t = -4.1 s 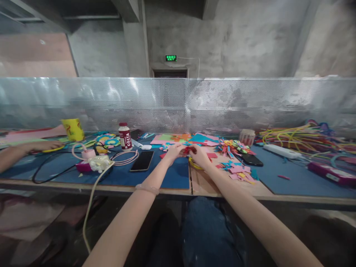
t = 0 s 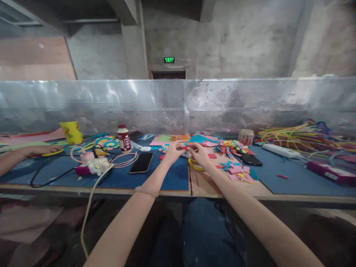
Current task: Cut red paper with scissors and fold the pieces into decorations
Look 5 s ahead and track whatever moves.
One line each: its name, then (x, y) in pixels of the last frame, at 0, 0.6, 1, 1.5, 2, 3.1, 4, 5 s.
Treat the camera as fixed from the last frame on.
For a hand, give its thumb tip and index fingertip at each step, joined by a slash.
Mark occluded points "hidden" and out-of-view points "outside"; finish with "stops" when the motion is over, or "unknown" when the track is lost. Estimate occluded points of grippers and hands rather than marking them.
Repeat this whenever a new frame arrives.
left hand: (187, 151)/(187, 142) (188, 150)/(186, 141) (187, 150)/(184, 138) (187, 150)/(184, 139) (188, 151)/(185, 140) (186, 149)/(186, 151) stops

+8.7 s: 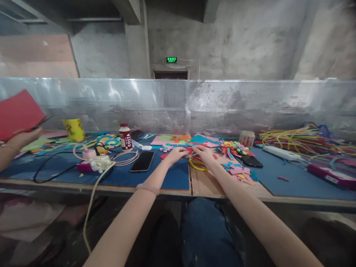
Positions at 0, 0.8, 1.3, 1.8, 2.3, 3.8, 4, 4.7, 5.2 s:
left hand: (189, 152)/(189, 155) (189, 151)/(189, 153) (190, 152)/(189, 153) (190, 152)/(188, 153) (191, 152)/(189, 152) (189, 143)/(190, 146) (192, 147)/(192, 146) (191, 149)/(191, 149) (192, 151)/(192, 150)

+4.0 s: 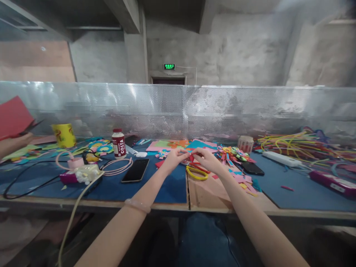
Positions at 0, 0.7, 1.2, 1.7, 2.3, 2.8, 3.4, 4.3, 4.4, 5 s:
small red paper piece: (190, 154) (192, 158) (193, 159) (194, 160) (195, 160) (194, 160) (193, 160) stops
left hand: (190, 155)/(190, 154) (189, 157)/(189, 157) (189, 159)/(190, 158) (192, 162)/(194, 160) (192, 161)/(195, 163) stops
right hand: (194, 156)/(191, 157) (195, 162)/(192, 158) (197, 160)/(193, 159) (197, 158)/(195, 158) (195, 159)/(194, 158) (195, 159)/(195, 156) (195, 160)/(194, 157) (194, 160)/(194, 164) stops

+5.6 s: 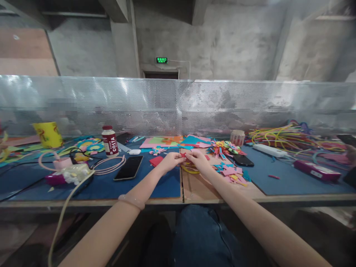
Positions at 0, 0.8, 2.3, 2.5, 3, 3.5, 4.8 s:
left hand: (187, 158)/(186, 162) (184, 156)/(183, 155) stops

